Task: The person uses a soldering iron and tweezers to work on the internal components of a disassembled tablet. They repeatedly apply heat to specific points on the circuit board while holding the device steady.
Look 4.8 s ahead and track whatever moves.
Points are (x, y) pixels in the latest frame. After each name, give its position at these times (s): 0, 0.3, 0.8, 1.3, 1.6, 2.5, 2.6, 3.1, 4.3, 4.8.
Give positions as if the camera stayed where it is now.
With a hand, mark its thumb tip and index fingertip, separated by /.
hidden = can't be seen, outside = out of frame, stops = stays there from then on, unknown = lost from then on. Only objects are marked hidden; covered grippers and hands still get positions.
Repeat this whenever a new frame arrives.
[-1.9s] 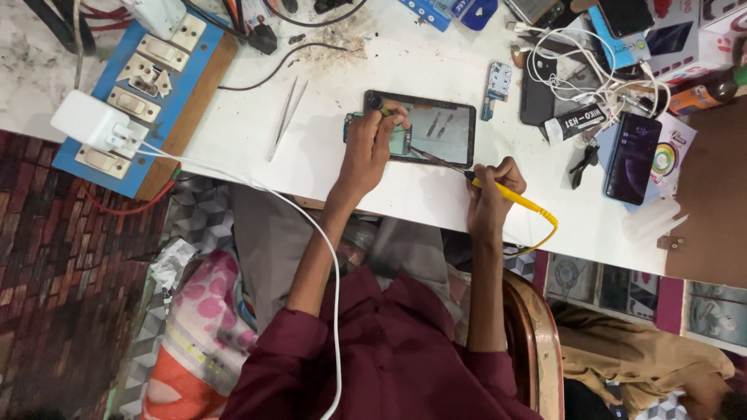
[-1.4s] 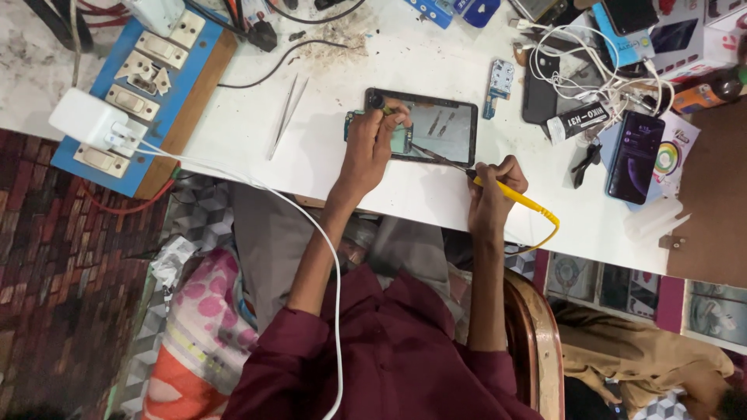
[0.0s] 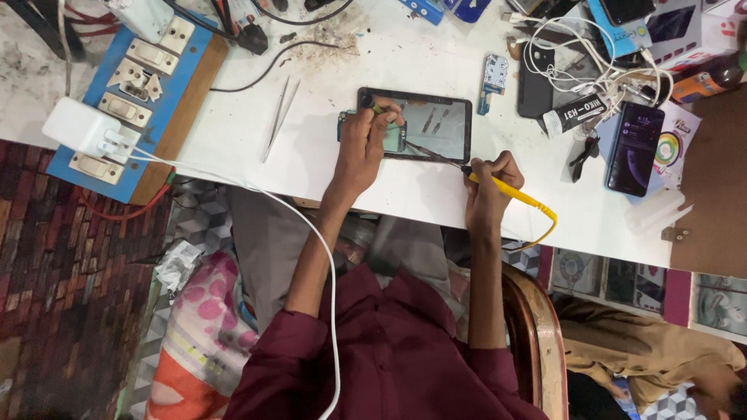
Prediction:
green and black screwdriver: (377, 108) (375, 109) (376, 111) (375, 111) (376, 112) (372, 111) (373, 112) (374, 114) (388, 124) (381, 133)
left hand: (390, 111)/(395, 113) (387, 110)/(394, 114) (387, 112)/(394, 114) (387, 115)/(394, 113) (385, 115)/(393, 114) (385, 112)/(391, 118) (385, 112)/(390, 117) (385, 116)/(392, 117) (397, 123)/(409, 126) (392, 135)/(403, 137)
right hand: (476, 160)/(494, 178) (475, 163)/(494, 180) (473, 161)/(490, 179) (472, 164)/(491, 182) (472, 166)/(492, 183) (471, 165)/(491, 183) (471, 166)/(492, 183) (470, 166)/(489, 182) (483, 174)/(491, 164) (488, 177)/(495, 163)

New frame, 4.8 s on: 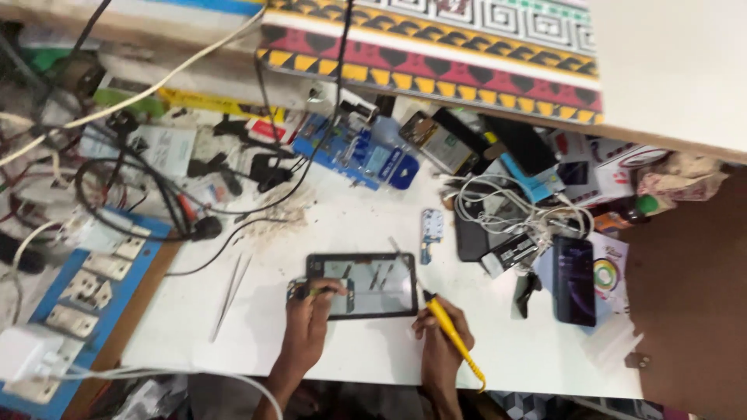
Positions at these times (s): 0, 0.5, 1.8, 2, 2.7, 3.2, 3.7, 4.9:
yellow soldering iron: (438, 310) (446, 314) (438, 311) (450, 306) (461, 317) (448, 315) (440, 322) (439, 323)
green and black screwdriver: (315, 291) (313, 286) (316, 279) (317, 283) (312, 276) stops
left hand: (325, 292)/(338, 290) (327, 288)/(339, 291) (327, 279)/(337, 283) (328, 281)/(338, 285) (320, 277)/(334, 280) (322, 278)/(336, 281) (324, 273)/(337, 274) (323, 274)/(334, 272)
right hand: (430, 312)/(435, 296) (444, 313)/(441, 301) (437, 313)/(435, 299) (454, 310)/(444, 292) (460, 302)/(453, 313) (437, 302)/(437, 304) (424, 305)/(432, 321) (428, 305)/(432, 320)

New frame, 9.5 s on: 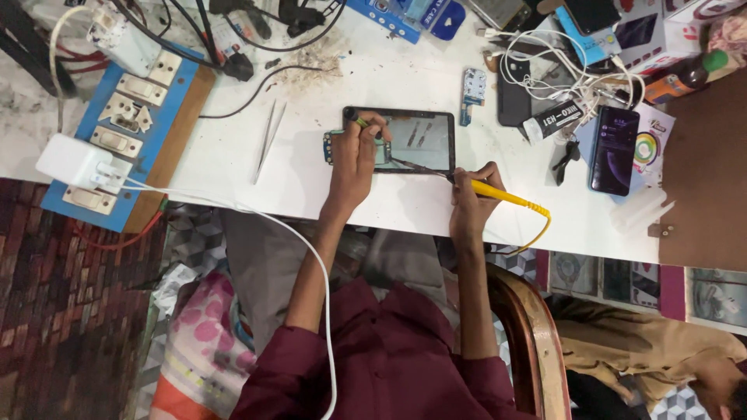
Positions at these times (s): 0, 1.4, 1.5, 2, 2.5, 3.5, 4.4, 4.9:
yellow soldering iron: (474, 187) (484, 189) (486, 190) (491, 186) (498, 185) (532, 203) (519, 195) (500, 193)
green and black screwdriver: (362, 123) (333, 141) (336, 139) (341, 138) (310, 68) (476, 79) (369, 121) (316, 113)
small phone board with LCD screen: (376, 152) (362, 148) (365, 152) (375, 164) (355, 78) (361, 84) stops
blue circuit board with white keypad: (473, 92) (473, 92) (473, 92) (473, 92) (473, 92) (477, 98) (402, 149) (391, 151)
left hand: (369, 126)/(381, 124) (353, 151)/(322, 142) (355, 154)/(317, 133) (356, 149)/(336, 157) (324, 76)/(317, 82) (473, 95)/(467, 84) (387, 128)/(380, 131) (326, 112)/(341, 117)
right hand: (458, 169)/(474, 182) (470, 168)/(480, 182) (473, 169)/(483, 183) (480, 164)/(486, 180) (486, 162)/(492, 181) (547, 188)/(530, 203) (528, 180)/(517, 195) (491, 172)/(495, 187)

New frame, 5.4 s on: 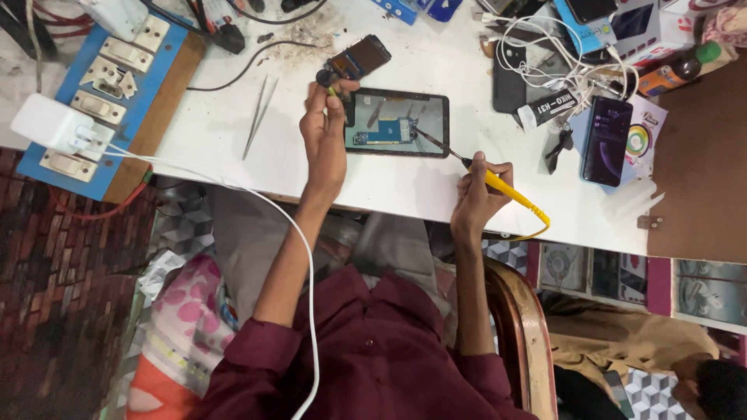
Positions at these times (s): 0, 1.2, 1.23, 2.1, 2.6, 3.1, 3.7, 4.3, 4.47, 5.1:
green and black screwdriver: (331, 91) (349, 109) (349, 109) (349, 118) (346, 117) (346, 115) (342, 109) (366, 90) (367, 89) (371, 97)
left hand: (336, 94)/(356, 88) (355, 112)/(371, 111) (355, 111)/(371, 111) (358, 118)/(371, 118) (355, 118)/(368, 120) (355, 117)/(367, 118) (351, 111)/(365, 113) (375, 95)/(388, 97) (377, 95)/(388, 97) (379, 103)/(388, 102)
right hand: (480, 156)/(484, 172) (478, 160)/(483, 182) (477, 161)/(483, 182) (504, 159)/(495, 163) (494, 158)/(491, 162) (484, 155)/(490, 174) (476, 154)/(485, 168) (475, 152)/(485, 167) (475, 153)/(486, 167) (481, 154)/(487, 171)

